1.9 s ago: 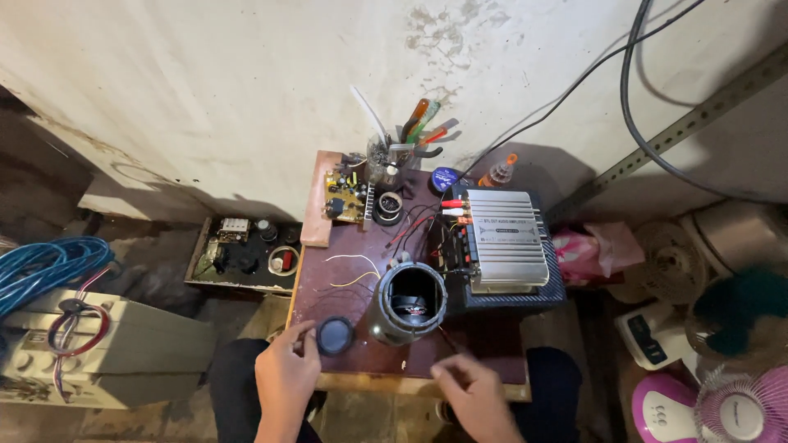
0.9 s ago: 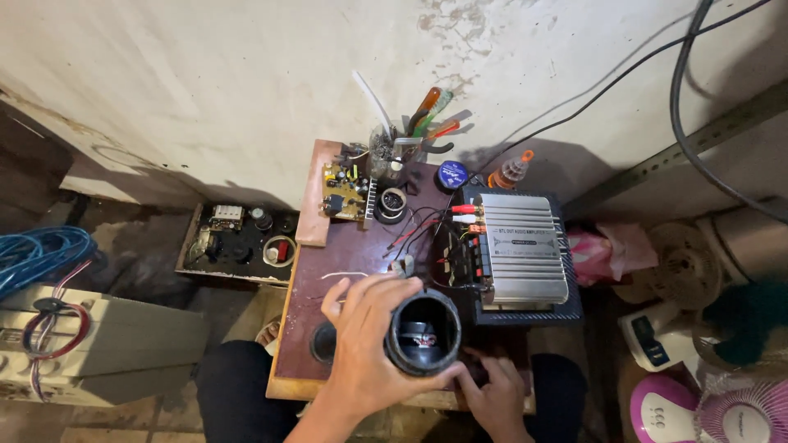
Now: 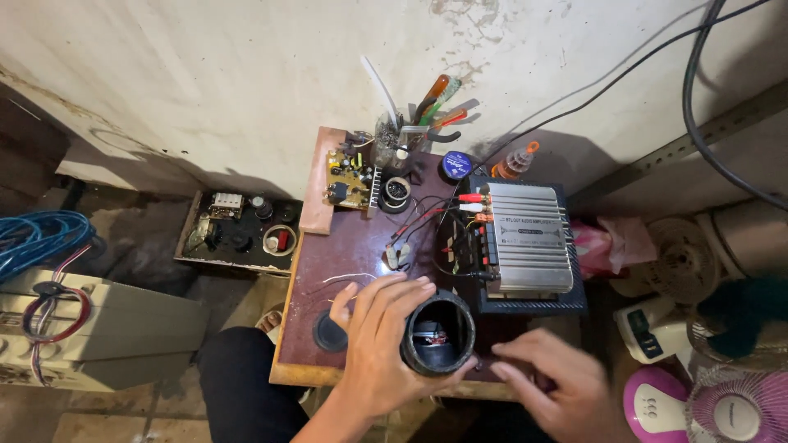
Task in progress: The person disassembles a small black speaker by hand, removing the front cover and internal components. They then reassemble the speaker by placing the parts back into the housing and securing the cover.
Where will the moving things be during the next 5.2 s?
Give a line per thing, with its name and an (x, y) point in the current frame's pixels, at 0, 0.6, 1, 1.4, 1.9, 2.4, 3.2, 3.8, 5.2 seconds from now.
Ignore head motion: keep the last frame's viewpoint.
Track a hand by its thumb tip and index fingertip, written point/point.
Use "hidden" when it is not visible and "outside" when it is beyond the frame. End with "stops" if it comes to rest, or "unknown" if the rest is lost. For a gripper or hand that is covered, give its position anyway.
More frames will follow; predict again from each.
round black speaker housing: (436, 333) (428, 338) (428, 339) (430, 335) (422, 322) (418, 317) (439, 335) (433, 331) (410, 316)
left hand: (473, 355)/(429, 290) (472, 356)/(427, 292) (470, 359)/(426, 292) (472, 357)/(420, 293) (466, 350)/(401, 281) (464, 351)/(381, 255) (415, 334)/(426, 332) (414, 310)/(424, 307) (399, 331)/(377, 340)
right hand: (492, 373)/(494, 349) (464, 335)/(459, 343) (454, 334)/(448, 337) (448, 324)/(461, 335) (520, 342)/(512, 327) (461, 364)/(458, 309) (434, 366)/(444, 305) (414, 367)/(448, 311) (403, 368)/(445, 317)

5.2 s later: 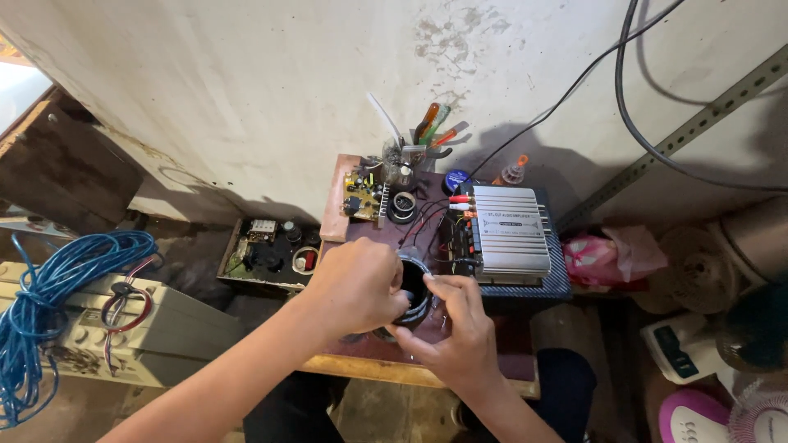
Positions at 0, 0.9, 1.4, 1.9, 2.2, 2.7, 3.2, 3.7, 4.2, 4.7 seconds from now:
round black speaker housing: (408, 295) (391, 295) (385, 297) (382, 305) (380, 307) (375, 304) (385, 301) (385, 295) (386, 296) (383, 302)
thin white and yellow wire pair: hidden (366, 259) (366, 271) (363, 284) (352, 287) hidden hidden hidden hidden (371, 279)
left hand: (392, 297)/(373, 301) (359, 260)/(378, 226) (370, 272)/(381, 267) (361, 279)/(368, 276) (362, 283)/(376, 273) (385, 324)/(382, 277) (383, 320)/(386, 264) (385, 317)/(386, 265) (385, 322)/(377, 276) (369, 280)/(378, 282)
right hand: (395, 326)/(427, 281) (393, 286)/(396, 276) (398, 287)/(392, 285) (401, 294)/(401, 299) (398, 293)/(404, 300) (400, 306)/(411, 309) (404, 290)/(411, 300) (408, 290)/(418, 297) (402, 305)/(406, 311) (391, 303)/(405, 313)

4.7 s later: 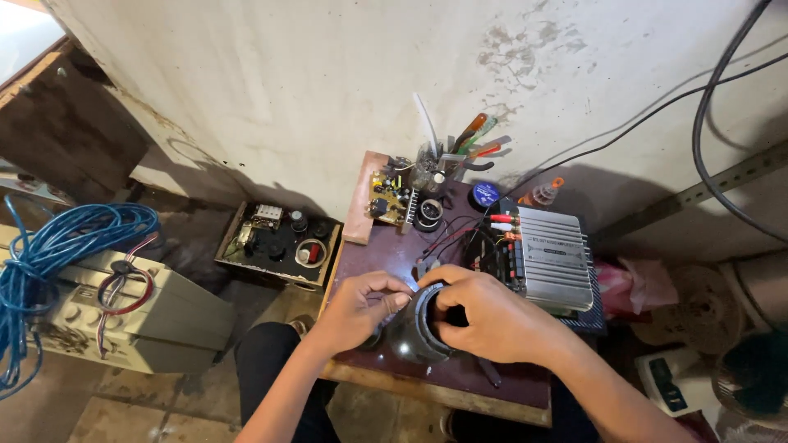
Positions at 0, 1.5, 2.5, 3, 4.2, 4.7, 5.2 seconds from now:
thin white and yellow wire pair: (409, 295) (432, 314) (437, 316) (437, 318) (438, 315) (439, 319) (438, 312)
left hand: (407, 296)/(414, 298) (404, 295)/(411, 297) (411, 300)/(410, 307) (408, 305)/(411, 320) (407, 306)/(409, 313) stops
right hand: (435, 326)/(450, 339) (462, 314)/(451, 314) (463, 305)/(455, 311) (465, 308)/(455, 311) (467, 315)/(459, 311) (468, 315)/(457, 315) (503, 307)/(481, 305)

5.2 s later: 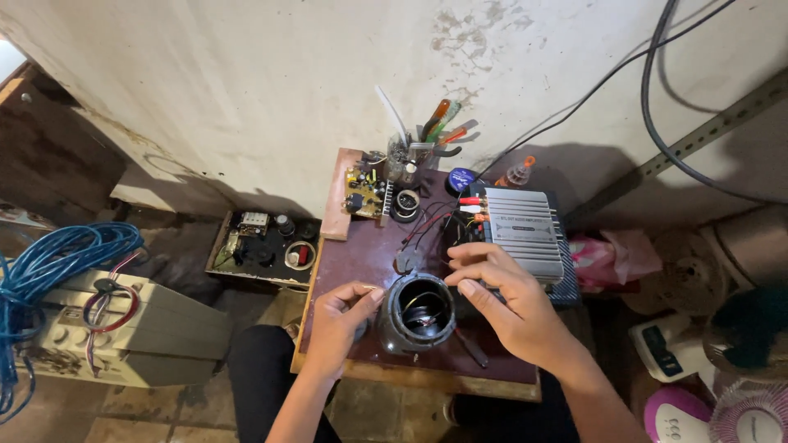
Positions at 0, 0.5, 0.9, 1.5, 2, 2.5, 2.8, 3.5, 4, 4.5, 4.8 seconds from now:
thin white and yellow wire pair: (412, 298) (414, 302) (414, 304) (414, 300) (414, 301) (410, 304) (412, 305) (375, 292) stops
left hand: (379, 292)/(381, 303) (381, 293)/(382, 303) (380, 293)/(382, 304) (379, 293)/(381, 305) (380, 293)/(383, 304) (379, 292)/(382, 303) (379, 292)/(385, 297) (384, 296)/(386, 298) (383, 276)/(414, 264) (418, 290)/(431, 290) (419, 292)/(426, 290)
right hand: (466, 285)/(446, 286) (433, 305)/(434, 295) (431, 292)/(437, 297) (445, 285)/(435, 290) (438, 304)/(437, 297) (419, 291)/(419, 293) (418, 274)/(416, 280) (441, 268)/(439, 262) (480, 344)/(475, 332) (466, 341)/(462, 328) (460, 346)/(469, 298)

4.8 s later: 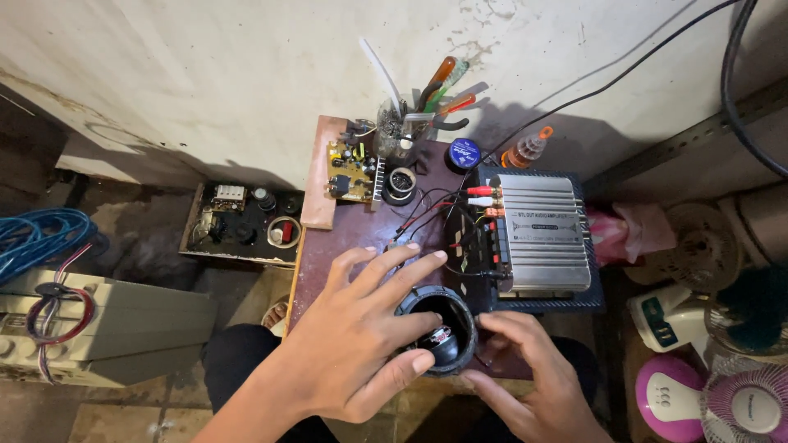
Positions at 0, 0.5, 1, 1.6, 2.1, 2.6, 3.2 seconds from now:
round black speaker housing: (433, 330) (432, 330) (428, 339) (423, 325) (417, 315) stops
thin white and yellow wire pair: (374, 316) (374, 316) (383, 297) (435, 267) (452, 273) (448, 255) (447, 263)
left hand: (427, 357)/(432, 331) (355, 350)/(359, 362) (386, 308)/(400, 303) (434, 277)/(443, 278) (448, 275)/(456, 278) (444, 266)/(438, 276) (457, 249)/(448, 264)
right hand: (469, 378)/(481, 321) (428, 389)/(469, 292) (402, 391)/(474, 321) (416, 382)/(473, 325) (407, 380)/(464, 332) (418, 372)/(478, 312) (414, 364)/(466, 301)

